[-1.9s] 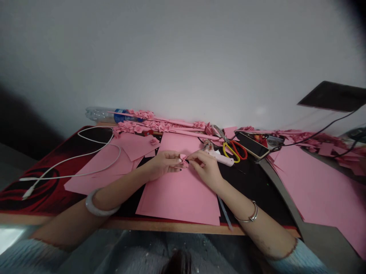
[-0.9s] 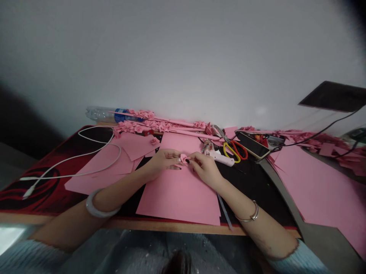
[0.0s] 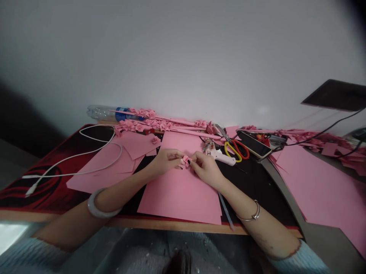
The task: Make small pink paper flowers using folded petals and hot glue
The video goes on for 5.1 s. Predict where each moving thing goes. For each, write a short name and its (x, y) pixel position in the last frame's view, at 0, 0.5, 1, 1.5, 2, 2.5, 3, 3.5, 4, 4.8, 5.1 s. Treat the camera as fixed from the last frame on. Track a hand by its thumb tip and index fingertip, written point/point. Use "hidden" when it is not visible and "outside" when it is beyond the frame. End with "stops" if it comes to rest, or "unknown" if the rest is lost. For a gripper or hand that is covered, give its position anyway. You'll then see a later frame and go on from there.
small pink paper flower: (186, 160) (185, 161) (185, 160) (183, 158) (180, 152) (180, 153) (180, 155) (182, 157) stops
white hot glue gun: (216, 154) (216, 154) (216, 154) (216, 154) (211, 153) (213, 148) (218, 140) (206, 154) stops
left hand: (187, 161)/(188, 160) (189, 167)/(186, 162) (189, 165)/(185, 160) (187, 162)/(186, 157) (183, 156)/(184, 151) (183, 156)/(182, 151) (182, 161)/(182, 154) (184, 163)/(184, 156) (182, 163)/(184, 155) stops
right hand: (189, 160)/(192, 166) (190, 161)/(192, 167) (192, 161)/(192, 167) (194, 159)/(191, 164) (223, 160)/(219, 146) (220, 154)/(218, 146) (215, 149)/(213, 145) (205, 162)/(205, 161) (205, 161)/(203, 159) stops

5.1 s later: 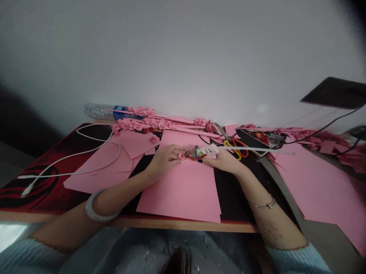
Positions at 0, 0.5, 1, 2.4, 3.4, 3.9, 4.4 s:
white hot glue gun: (204, 153) (203, 153) (208, 147) stops
left hand: (181, 161)/(183, 152) (183, 159)/(181, 152) (181, 158)/(180, 151) (188, 167)/(187, 157) (187, 168)/(186, 157) (186, 167)/(187, 158) (188, 156)/(186, 155)
right hand: (204, 159)/(201, 158) (202, 158)/(200, 158) (206, 152)/(210, 153) (191, 164)/(188, 162) (190, 164)/(186, 162) (190, 164)/(187, 165) (192, 161)/(190, 163)

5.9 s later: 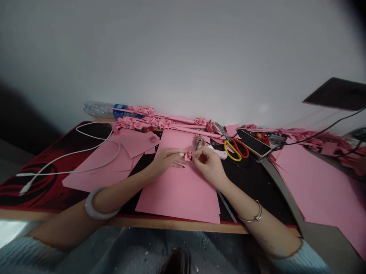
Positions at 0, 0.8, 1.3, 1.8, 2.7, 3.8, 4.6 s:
left hand: (187, 154)/(190, 154) (190, 162)/(194, 155) (191, 163)/(193, 156) (190, 159)/(189, 157) (188, 155)/(187, 152) (191, 164)/(189, 161) (192, 163)/(190, 161)
right hand: (194, 157)/(192, 158) (193, 157)/(192, 158) (193, 157)/(192, 159) (191, 160)/(187, 156) (199, 152)/(196, 155) (192, 156)/(195, 161) (192, 155)/(196, 159)

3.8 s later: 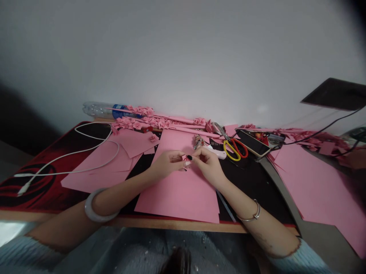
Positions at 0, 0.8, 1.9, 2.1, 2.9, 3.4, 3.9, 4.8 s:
left hand: (190, 163)/(189, 161) (192, 163)/(189, 161) (189, 168)/(186, 167) (189, 168)/(187, 166) (191, 167)/(189, 164) (188, 167)/(187, 168) (187, 164)/(184, 169) (187, 164)/(187, 165)
right hand: (191, 156)/(194, 161) (191, 155)/(195, 159) (189, 161)/(198, 165) (190, 160)/(200, 164) (189, 158)/(193, 156) (190, 158)/(196, 163) (187, 161)/(197, 164) (194, 150)/(201, 157)

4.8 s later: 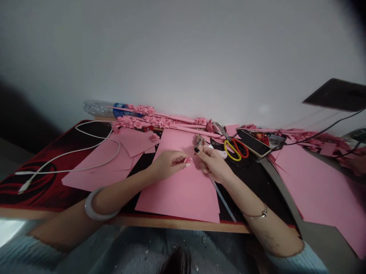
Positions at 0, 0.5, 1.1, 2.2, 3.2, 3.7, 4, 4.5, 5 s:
left hand: (188, 163)/(188, 165) (192, 163)/(189, 162) (186, 166)/(182, 170) (186, 165)/(185, 169) (186, 165)/(187, 167) (187, 167)/(184, 171) (190, 168)/(191, 166) (188, 166)/(189, 162) (186, 164)/(190, 161)
right hand: (195, 150)/(202, 156) (191, 156)/(198, 160) (189, 161)/(190, 161) (188, 160)/(197, 165) (190, 158)/(192, 158) (190, 161)/(193, 166) (190, 159)/(193, 164) (190, 157)/(197, 162) (189, 159)/(197, 162)

